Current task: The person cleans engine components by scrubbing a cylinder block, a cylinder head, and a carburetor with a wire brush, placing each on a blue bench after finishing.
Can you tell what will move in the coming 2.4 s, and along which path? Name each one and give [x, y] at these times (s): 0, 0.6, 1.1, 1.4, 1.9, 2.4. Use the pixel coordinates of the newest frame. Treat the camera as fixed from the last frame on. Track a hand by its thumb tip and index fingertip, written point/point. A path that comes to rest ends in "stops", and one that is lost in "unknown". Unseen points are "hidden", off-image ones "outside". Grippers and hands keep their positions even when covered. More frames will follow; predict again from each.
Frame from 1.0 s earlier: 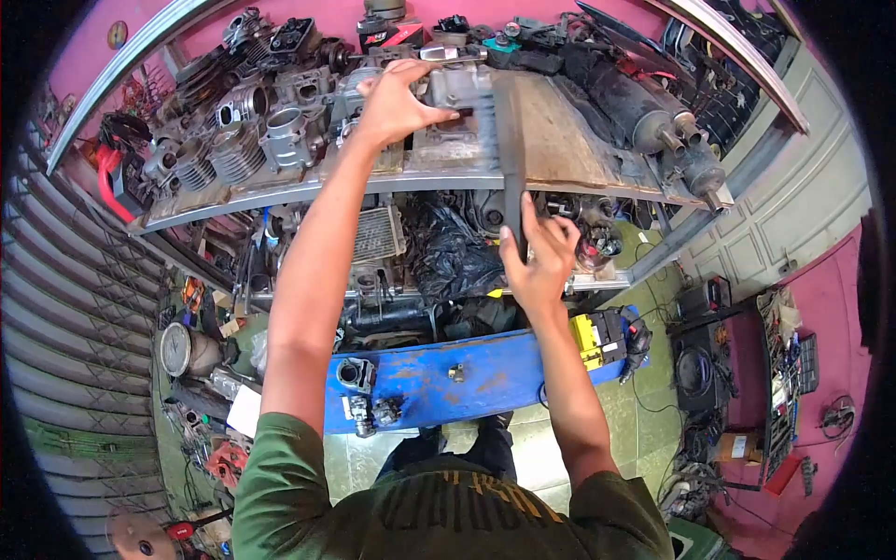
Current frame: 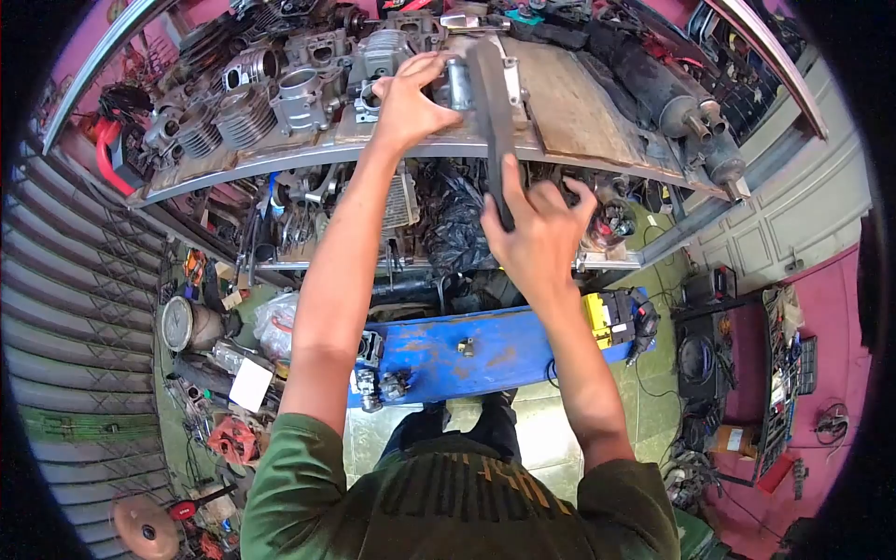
wire brush with dark handle: [496, 126] [497, 115] [502, 118] [536, 108] [543, 132] [548, 169]
right hand: [495, 200]/[507, 156] [496, 189]/[512, 144] [506, 192]/[516, 148] [526, 181]/[544, 141] [524, 193]/[547, 159] [538, 220]/[554, 193]

